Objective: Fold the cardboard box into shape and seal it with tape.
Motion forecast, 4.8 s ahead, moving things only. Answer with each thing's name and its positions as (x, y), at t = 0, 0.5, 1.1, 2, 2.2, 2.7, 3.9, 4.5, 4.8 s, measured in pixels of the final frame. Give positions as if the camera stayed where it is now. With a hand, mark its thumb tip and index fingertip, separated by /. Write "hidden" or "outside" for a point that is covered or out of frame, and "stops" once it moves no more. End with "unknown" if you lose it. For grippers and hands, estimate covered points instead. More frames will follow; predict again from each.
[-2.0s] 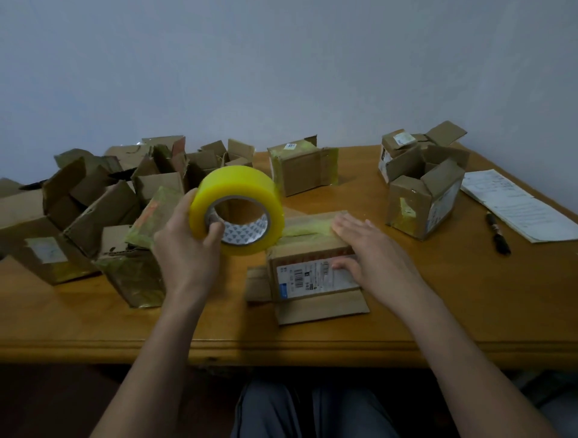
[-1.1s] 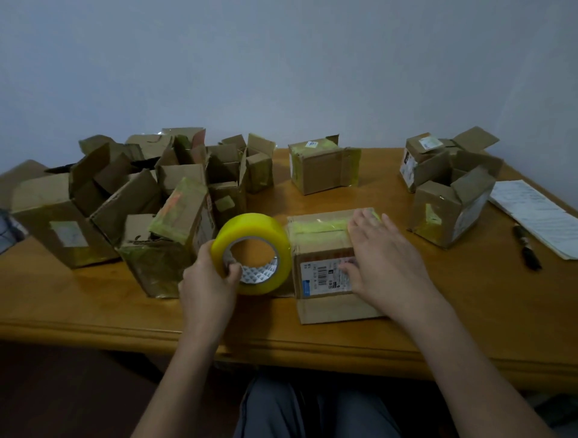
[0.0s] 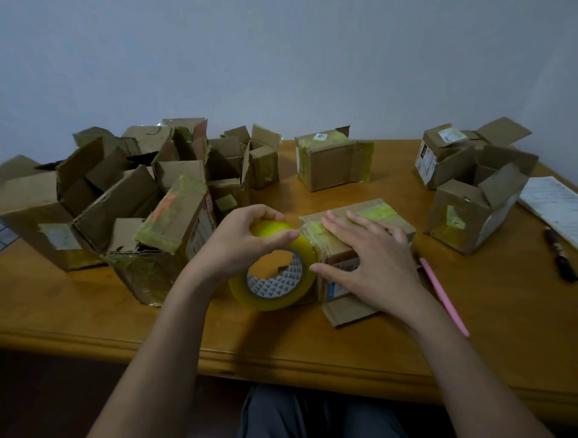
yellow tape roll: (273, 266) (261, 273) (254, 285) (268, 302) (270, 302) (271, 298) (262, 309) stops
cardboard box with red and black print: (357, 253) (349, 252) (345, 241) (345, 240) (345, 239) (331, 232) stops
pink utility knife: (444, 296) (444, 296) (444, 296) (444, 296) (444, 296) (458, 304) (380, 259) (381, 245) (343, 258)
left hand: (298, 230)/(287, 218) (298, 249)/(278, 224) (291, 236)/(283, 241) (295, 243)/(285, 253) (293, 240)/(285, 251) (297, 243)/(289, 250) (283, 243)/(283, 258) (281, 245)/(282, 259) (278, 243)/(280, 258)
right hand: (310, 262)/(317, 210) (315, 256)/(316, 212) (326, 244)/(324, 207) (319, 231)/(325, 206) (318, 235)/(326, 206) (448, 281)/(421, 263) (331, 246)/(331, 244) (333, 236)/(336, 238) (307, 261)/(309, 262)

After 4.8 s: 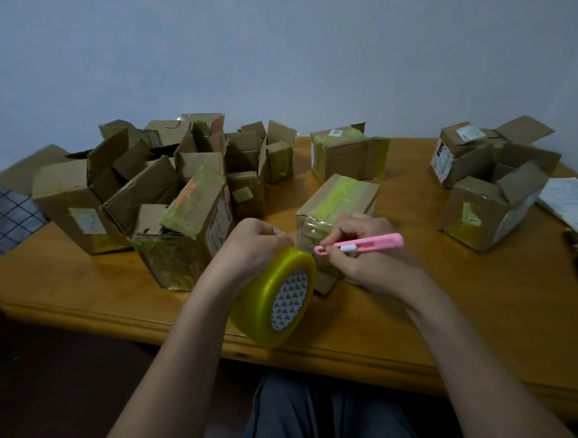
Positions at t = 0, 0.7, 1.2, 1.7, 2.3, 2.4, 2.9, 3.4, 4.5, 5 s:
yellow tape roll: (275, 297) (276, 298) (268, 297) (312, 289) (325, 282) (341, 273) (452, 248) (497, 264) (508, 264) (508, 264)
cardboard box with red and black print: (336, 224) (317, 221) (366, 202) (366, 202) (366, 202) (366, 202) (366, 202) (366, 202) (362, 202) (353, 194)
pink utility knife: (359, 245) (354, 238) (396, 249) (411, 294) (413, 305) stops
left hand: (294, 232)/(296, 247) (292, 233)/(295, 248) (273, 232)/(278, 246) (344, 230)/(343, 243) (356, 225)/(332, 185) (357, 245)/(313, 189) (432, 254)/(464, 195) (494, 254)/(539, 215) (323, 229)/(323, 191) (297, 184)/(304, 194)
right hand: (322, 251)/(324, 251) (315, 247)/(317, 249) (357, 247)/(356, 253) (414, 276)/(395, 267) (359, 236)/(364, 252) (380, 240)/(382, 258) (509, 258)/(508, 277) (525, 305)/outside (381, 225)/(399, 181) (391, 165)/(397, 152)

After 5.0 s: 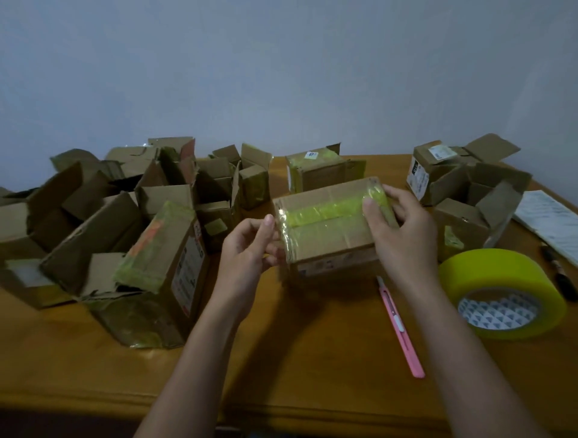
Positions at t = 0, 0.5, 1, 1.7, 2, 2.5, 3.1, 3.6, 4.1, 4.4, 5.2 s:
cardboard box with red and black print: (334, 228) (311, 262) (310, 281) (313, 288) (309, 274) (301, 249) (304, 251) (304, 252) (306, 249) (306, 246) (306, 238)
left hand: (272, 221)/(282, 230) (274, 271)/(270, 250) (286, 293)/(288, 253) (297, 300)/(299, 264) (275, 289)/(273, 239) (274, 254)/(258, 240) (279, 268)/(264, 240) (268, 257)/(264, 243) (261, 262)/(262, 242) (265, 259)/(262, 237) (267, 251)/(275, 238)
right hand: (371, 196)/(376, 181) (339, 232)/(344, 216) (329, 225)/(349, 203) (297, 301)/(305, 251) (338, 230)/(351, 202) (328, 245)/(332, 227) (317, 244)/(326, 230) (328, 242)/(323, 241) (333, 253)/(348, 223) (336, 251)/(347, 228) (338, 255)/(337, 246)

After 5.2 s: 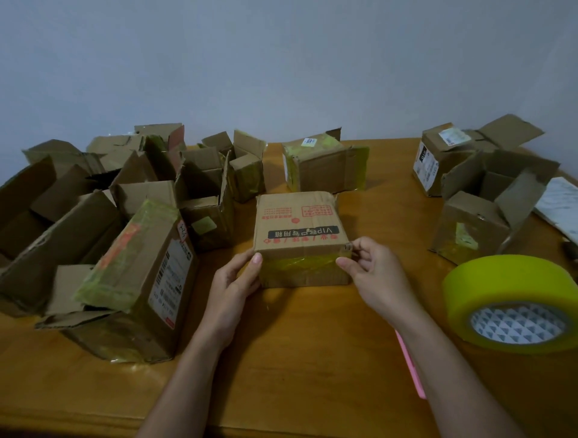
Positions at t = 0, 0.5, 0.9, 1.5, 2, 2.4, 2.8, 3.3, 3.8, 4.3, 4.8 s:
cardboard box with red and black print: (301, 239) (285, 213) (270, 253) (264, 214) (273, 182) (274, 169) stops
cardboard box with small numbered sticker: (322, 164) (322, 164) (322, 164) (322, 164) (322, 164) (320, 161) (337, 142) (351, 161) (322, 162) (329, 162) (329, 162)
left hand: (257, 255)/(267, 240) (262, 244)/(245, 226) (267, 254)/(236, 212) (252, 216)/(248, 183) (261, 204)/(243, 191) (262, 202)/(248, 195) (263, 202)/(252, 197) (261, 204)/(248, 196) (259, 204)/(248, 192) (260, 215)/(245, 202) (294, 234)/(291, 220)
right hand: (337, 256)/(336, 247) (340, 237)/(337, 213) (308, 215)/(313, 201) (322, 205)/(325, 190) (356, 176)/(382, 153) (349, 159)/(361, 131) (385, 141)/(378, 141) (386, 137)/(387, 132) (355, 154)/(378, 132) (368, 147)/(399, 123) (490, 198)/(522, 192)

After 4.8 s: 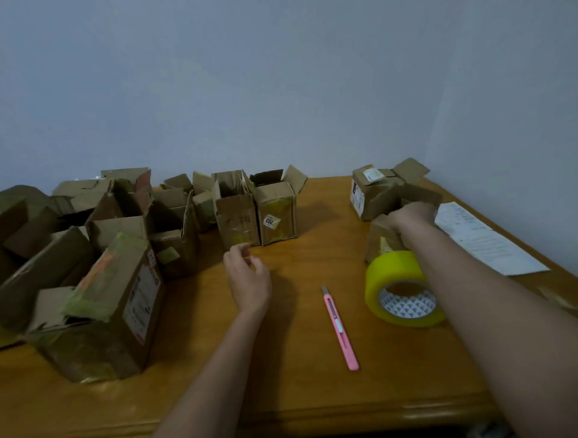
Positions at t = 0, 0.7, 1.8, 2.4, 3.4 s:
cardboard box with small numbered sticker: (275, 207) (275, 207) (280, 201) (277, 195) (269, 188)
open cardboard box with yellow tape patch: (397, 226) (274, 246) (263, 265) (263, 265) (257, 253)
cardboard box with two white labels: (379, 188) (379, 188) (378, 193) (351, 210) (306, 240)
left hand: (250, 255)/(247, 244) (215, 250)/(219, 238) (294, 183)/(284, 183) (284, 182)/(284, 181) (233, 251)/(228, 220)
right hand: (393, 217)/(415, 212) (305, 227)/(304, 218) (365, 176)/(384, 182) (345, 191)/(348, 196) (288, 223)/(282, 230)

